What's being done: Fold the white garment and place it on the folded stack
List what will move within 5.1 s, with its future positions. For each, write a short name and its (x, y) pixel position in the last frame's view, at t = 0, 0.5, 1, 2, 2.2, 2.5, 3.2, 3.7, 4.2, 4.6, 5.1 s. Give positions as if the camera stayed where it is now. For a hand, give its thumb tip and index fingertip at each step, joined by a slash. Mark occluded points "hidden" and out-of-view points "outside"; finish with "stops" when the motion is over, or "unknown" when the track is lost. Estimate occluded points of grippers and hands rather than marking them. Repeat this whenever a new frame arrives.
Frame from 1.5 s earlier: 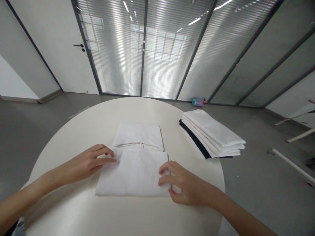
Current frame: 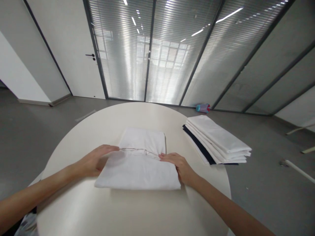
white shirt: (141, 161) (141, 163) (143, 139) (142, 141) (142, 141) (142, 142) (142, 142) (142, 143) (147, 132) stops
left hand: (110, 169)/(119, 153) (116, 161)/(128, 154) unknown
right hand: (168, 166)/(159, 162) (169, 164)/(160, 164) (163, 142)/(162, 145) (164, 143)/(168, 130) (157, 131)/(156, 124) (149, 131)/(149, 130) (154, 134)/(157, 134) (154, 132)/(156, 133) (159, 142)/(160, 139) (159, 144)/(161, 133) (161, 140)/(162, 134)

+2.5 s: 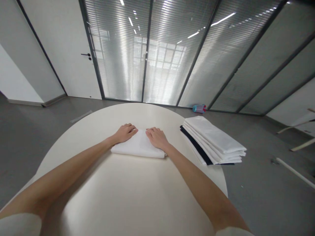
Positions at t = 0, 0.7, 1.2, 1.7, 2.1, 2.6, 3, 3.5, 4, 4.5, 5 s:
white shirt: (139, 144) (140, 143) (139, 144) (144, 133) stops
left hand: (138, 130)/(137, 131) (130, 134)/(129, 130) (130, 130)/(126, 130) (131, 143)/(134, 137) (129, 141)/(126, 130) (129, 138)/(127, 131) (128, 138)/(129, 128) (130, 142)/(133, 131) (130, 140)/(133, 132) (127, 140)/(134, 133) (120, 138)/(132, 134)
right hand: (146, 132)/(146, 130) (151, 135)/(155, 135) (152, 133)/(153, 134) (157, 143)/(158, 140) (156, 145)/(158, 133) (158, 141)/(159, 134) (158, 144)/(157, 136) (159, 144)/(156, 134) (159, 143)/(156, 137) (161, 141)/(156, 135) (164, 141)/(158, 136)

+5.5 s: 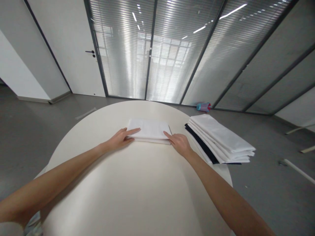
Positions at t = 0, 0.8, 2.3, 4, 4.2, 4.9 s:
white shirt: (149, 130) (148, 131) (237, 109) (217, 130) (223, 132) (218, 131)
left hand: (134, 138)/(139, 129) (145, 123)/(147, 120) (217, 116)/(224, 120) (231, 143)/(230, 132) (227, 127)/(225, 120) (212, 136)/(195, 125)
right hand: (170, 139)/(163, 132) (149, 125)/(150, 119) (255, 112)/(249, 111) (223, 132)/(224, 125) (233, 130)/(224, 130) (224, 133)/(219, 137)

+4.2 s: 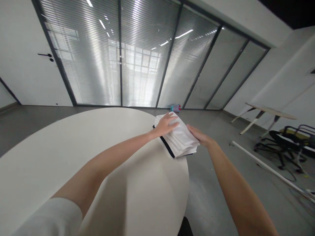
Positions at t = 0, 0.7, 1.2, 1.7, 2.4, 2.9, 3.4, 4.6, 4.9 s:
white shirt: (176, 128) (174, 127) (161, 122) (162, 121) (158, 122) (139, 117) stops
stack of folded white and dark clothes: (176, 142) (173, 138) (161, 131) (161, 131) (158, 131) (139, 126) (144, 126) (141, 125) (141, 125)
left hand: (178, 124)/(177, 118) (169, 133)/(158, 125) (157, 127)/(149, 119) (156, 124)/(148, 119) (150, 122)/(145, 119) unknown
right hand: (185, 125)/(181, 126) (180, 129)/(178, 133) (168, 123)/(167, 127) (181, 119)/(168, 126) (169, 124)/(164, 125) (150, 118)/(148, 120) (161, 115)/(161, 115) (121, 197)/(110, 170) unknown

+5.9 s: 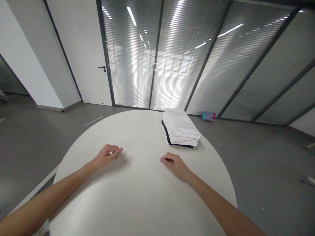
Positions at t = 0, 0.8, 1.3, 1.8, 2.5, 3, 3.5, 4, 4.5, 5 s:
white shirt: (181, 123) (178, 123) (119, 118) (101, 120) (149, 114) (167, 150) (176, 151) (152, 195) (151, 188) (150, 185)
stack of folded white and dark clothes: (181, 131) (178, 131) (119, 129) (105, 133) (101, 134) stops
right hand: (160, 160)/(159, 164) (188, 122)/(180, 125) (132, 120)/(132, 126) (108, 119)/(114, 114) (168, 114)/(170, 114) (186, 139)/(190, 134) (209, 129)/(209, 130) (196, 147)/(191, 140) (171, 135)/(169, 130) (179, 164)/(180, 165)

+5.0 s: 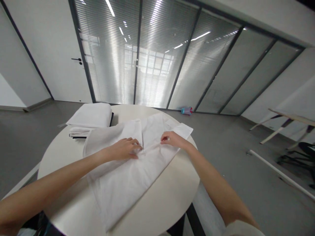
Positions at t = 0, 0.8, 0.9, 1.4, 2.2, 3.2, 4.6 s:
white shirt: (138, 161) (144, 157) (144, 157) (143, 157) (149, 163) (142, 157) (138, 140)
left hand: (138, 157)/(142, 151) (127, 131)/(124, 135) (127, 134)/(124, 138) (132, 150)/(133, 151) unknown
right hand: (161, 143)/(162, 144) (159, 153)/(162, 154) (159, 152)/(162, 153) (156, 156)/(158, 156) (171, 117)/(171, 119) (155, 113)/(153, 111) (140, 129)/(133, 135)

